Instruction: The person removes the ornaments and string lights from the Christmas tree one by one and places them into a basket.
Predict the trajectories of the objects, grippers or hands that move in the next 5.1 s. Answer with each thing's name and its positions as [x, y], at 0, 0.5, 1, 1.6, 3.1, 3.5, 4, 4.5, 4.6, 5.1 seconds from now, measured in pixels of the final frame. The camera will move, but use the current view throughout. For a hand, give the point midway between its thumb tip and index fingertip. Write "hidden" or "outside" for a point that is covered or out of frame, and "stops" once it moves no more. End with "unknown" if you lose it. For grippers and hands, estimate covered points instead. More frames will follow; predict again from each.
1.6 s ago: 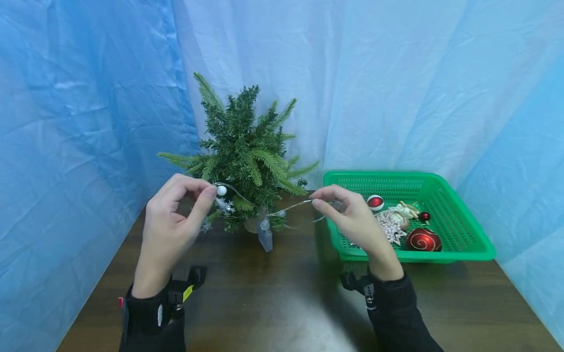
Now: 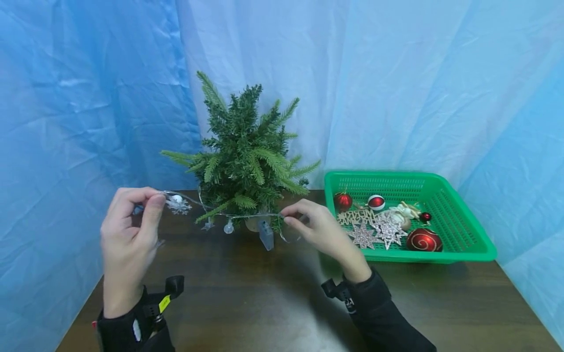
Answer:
clear string lights with battery box: [229, 218] [227, 223] [228, 230] [230, 234] [226, 237] [224, 239] [225, 237] [224, 240] [221, 239] [211, 237]
left hand: [164, 197] [176, 205] [180, 213] [191, 208] [207, 213] [202, 211] [193, 205] [190, 203] [192, 204] [196, 206]
right hand: [281, 217] [272, 218] [268, 232] [268, 237] [261, 242] [261, 243] [260, 248] [253, 254] [249, 252] [232, 247]

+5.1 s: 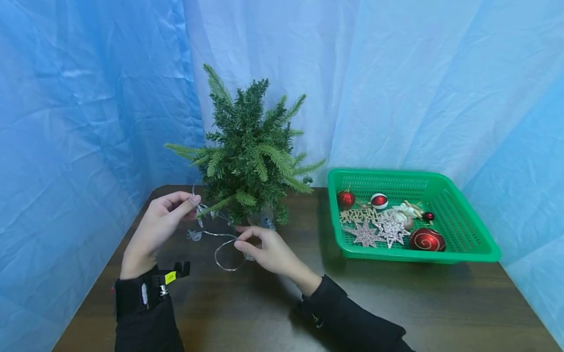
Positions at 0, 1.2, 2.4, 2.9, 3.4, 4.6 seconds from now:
clear string lights with battery box: [214, 233] [205, 229] [197, 228] [193, 217] [185, 206] [162, 144]
left hand: [199, 201] [187, 198] [186, 195] [185, 190] [174, 172] [150, 103]
right hand: [235, 243] [221, 254] [222, 252] [227, 249] [262, 221] [301, 145]

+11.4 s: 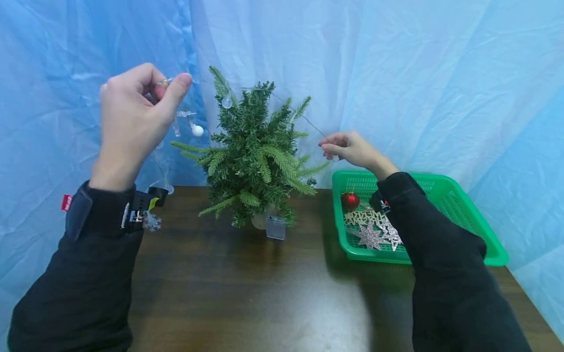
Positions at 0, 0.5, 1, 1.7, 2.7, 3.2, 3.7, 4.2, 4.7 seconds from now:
clear string lights with battery box: [196, 125] [200, 106] [207, 96] [226, 81] [268, 135] [262, 162] [246, 184] [245, 228] [265, 238]
left hand: [176, 95] [178, 69] [184, 58] [178, 59] [227, 143] [212, 171] [195, 191] [209, 216] [239, 229]
right hand: [319, 146] [326, 123] [330, 109] [335, 107] [347, 129] [348, 140] [350, 151] [355, 172] [338, 191]

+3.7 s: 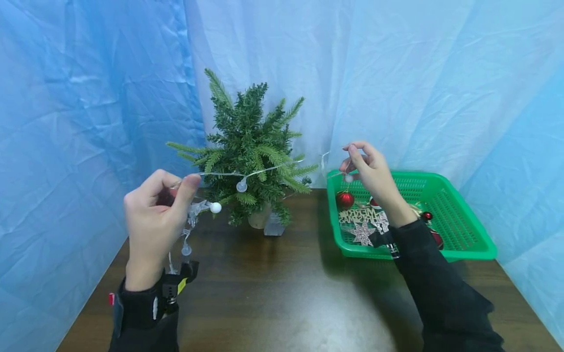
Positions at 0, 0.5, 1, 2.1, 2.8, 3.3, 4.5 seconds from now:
clear string lights with battery box: [241, 182] [241, 225] [261, 234] [284, 248] [291, 255] [297, 268] [296, 266]
left hand: [191, 189] [205, 213] [234, 226] [271, 239] [289, 244] [302, 255] [294, 253]
right hand: [343, 150] [348, 170] [331, 188] [308, 214] [306, 220] stops

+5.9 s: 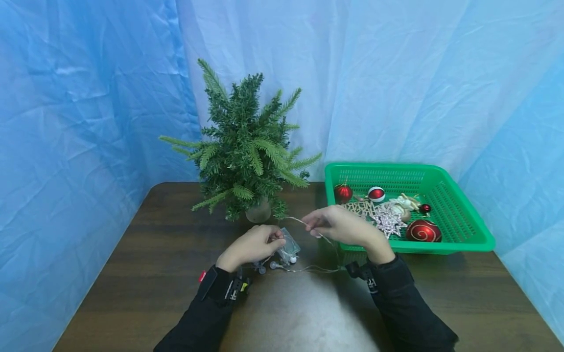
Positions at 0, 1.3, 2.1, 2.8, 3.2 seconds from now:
clear string lights with battery box: [290, 253] [286, 246] [287, 247] [304, 235] [329, 214]
left hand: [281, 241] [276, 234] [281, 218] [302, 198] [337, 172]
right hand: [304, 228] [304, 235] [305, 236] [332, 233] [379, 234]

